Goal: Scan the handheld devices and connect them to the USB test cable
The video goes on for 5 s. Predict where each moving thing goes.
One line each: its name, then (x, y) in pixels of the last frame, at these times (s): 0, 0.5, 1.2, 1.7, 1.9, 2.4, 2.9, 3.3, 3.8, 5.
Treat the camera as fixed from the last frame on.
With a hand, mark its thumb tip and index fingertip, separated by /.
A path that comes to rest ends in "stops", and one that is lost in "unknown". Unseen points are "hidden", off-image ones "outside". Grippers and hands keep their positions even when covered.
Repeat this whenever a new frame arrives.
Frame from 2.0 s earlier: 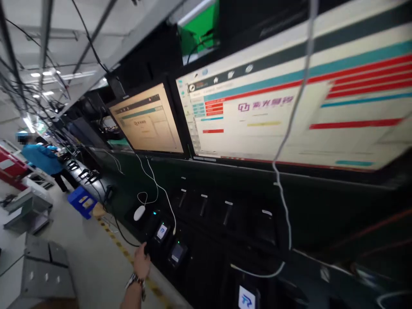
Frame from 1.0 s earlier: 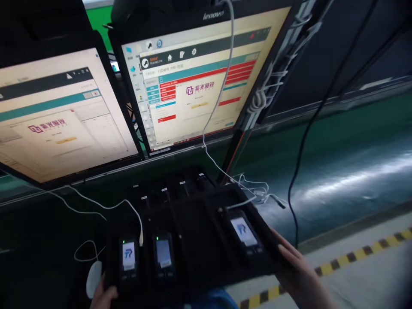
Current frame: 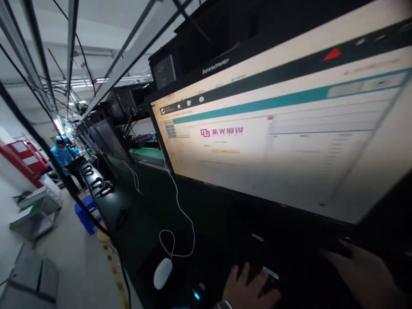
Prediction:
left hand: outside/(284, 291) (279, 302)/(282, 281) unknown

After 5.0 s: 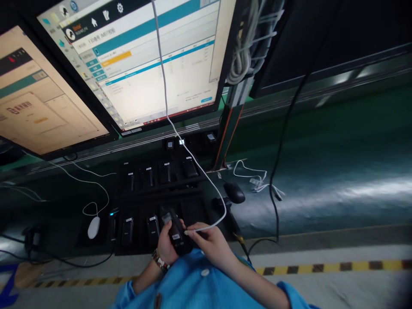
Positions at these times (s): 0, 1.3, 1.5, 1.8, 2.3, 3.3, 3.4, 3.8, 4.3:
black handheld device with label: (176, 233) hidden hidden (181, 227) (176, 231) (179, 227) (179, 226) stops
white USB test cable: (184, 146) (187, 146) (184, 146) (174, 151) (178, 155) (205, 136) (208, 135) (192, 142) (191, 146)
right hand: (187, 231)/(186, 233) (196, 234)/(194, 239) (197, 235)/(195, 242) (201, 234)/(196, 233) (210, 239)/(222, 245) (196, 227)/(195, 228) (194, 231)/(195, 235) (196, 236)/(194, 238) (197, 235)/(196, 240)

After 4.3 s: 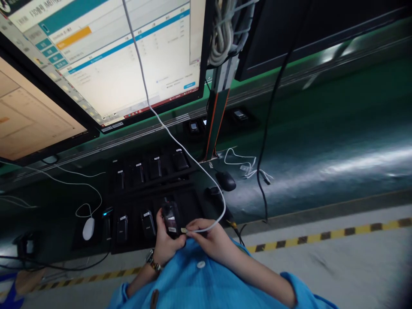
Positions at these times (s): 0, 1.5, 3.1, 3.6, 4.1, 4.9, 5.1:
black barcode scanner with blue light: (107, 221) hidden (104, 230) stops
black handheld device with label: (171, 221) (187, 209) hidden hidden (187, 209) stops
black handheld device with label: (122, 229) (122, 229) (139, 232) (139, 231) (121, 234) (101, 241) (96, 243)
white USB test cable: (174, 139) (179, 146) stops
white USB test cable: (80, 174) (80, 174) hidden (66, 185) (53, 207) (61, 199) (62, 199)
right hand: (186, 230)/(186, 235) (183, 222)/(186, 218) unknown

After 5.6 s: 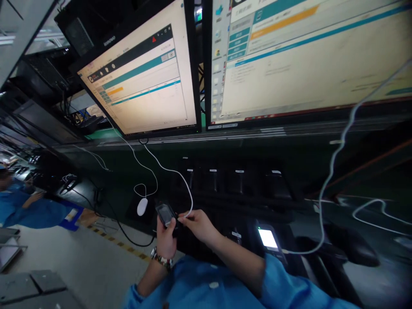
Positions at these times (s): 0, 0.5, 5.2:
black handheld device with label: (167, 218) (173, 216) (177, 210)
left hand: (174, 218)/(165, 209) (180, 212)/(175, 206) (198, 226)/(195, 215)

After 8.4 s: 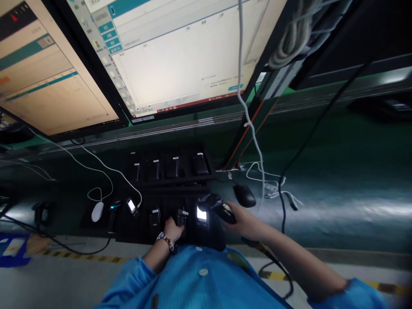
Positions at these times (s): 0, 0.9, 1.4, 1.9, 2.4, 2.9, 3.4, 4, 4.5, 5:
black barcode scanner with yellow cable end: (218, 209) (203, 220) (209, 208) (229, 205) (235, 210) stops
black handheld device with label: (182, 218) (169, 218) (168, 217) (166, 230) (172, 225) (176, 228) (174, 225) (175, 224) (179, 227) (176, 228)
white USB test cable: (251, 129) (251, 129) (251, 129) (251, 129) (203, 134) (212, 131) (199, 134) (198, 135) (202, 135) (190, 137)
left hand: (185, 228)/(179, 221) (179, 224)/(173, 216) (175, 222)/(169, 213) (165, 215)/(170, 220) (165, 214)/(177, 210) (175, 220)/(181, 220) (174, 215)/(179, 217) (176, 213)/(183, 218) (190, 228)/(184, 224) (180, 221)/(179, 218)
right hand: (225, 224)/(217, 210) (207, 236)/(200, 228) (213, 216)/(211, 204) (224, 200)/(233, 203) (193, 227)/(188, 232) (198, 231)/(198, 240) (194, 228)/(192, 234) (193, 226)/(190, 233) (194, 230)/(194, 238) (192, 230)/(181, 234)

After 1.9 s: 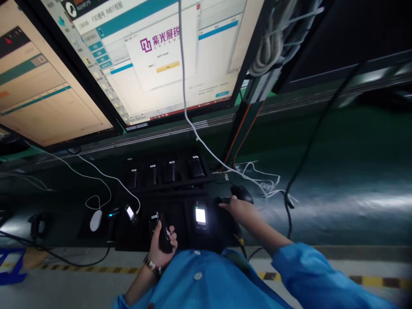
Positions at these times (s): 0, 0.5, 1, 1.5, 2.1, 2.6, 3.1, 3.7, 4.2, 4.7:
black handheld device with label: (165, 236) (170, 231) (174, 234) (173, 231) (173, 230) (177, 233) (174, 234) (173, 233) stops
white USB test cable: (198, 139) (195, 140) (204, 137) (192, 140) (191, 141) (195, 141) (183, 144) (189, 143) (192, 144) (187, 145)
left hand: (163, 221)/(168, 226) (162, 220)/(175, 215) (172, 226)/(179, 225) (172, 220)/(177, 223) (173, 218)/(180, 223) (187, 234)/(182, 229) (177, 226)/(177, 224) (180, 228)/(179, 227) (178, 224)/(179, 224) (177, 230)/(174, 223)
right hand: (222, 202)/(231, 205) (191, 232)/(186, 238) (196, 236)/(196, 245) (191, 233)/(191, 239) (191, 231)/(189, 238) (192, 236)/(192, 244) (189, 235)/(179, 240) (186, 226)/(187, 236) (184, 230)/(182, 235) (186, 243)/(184, 248)

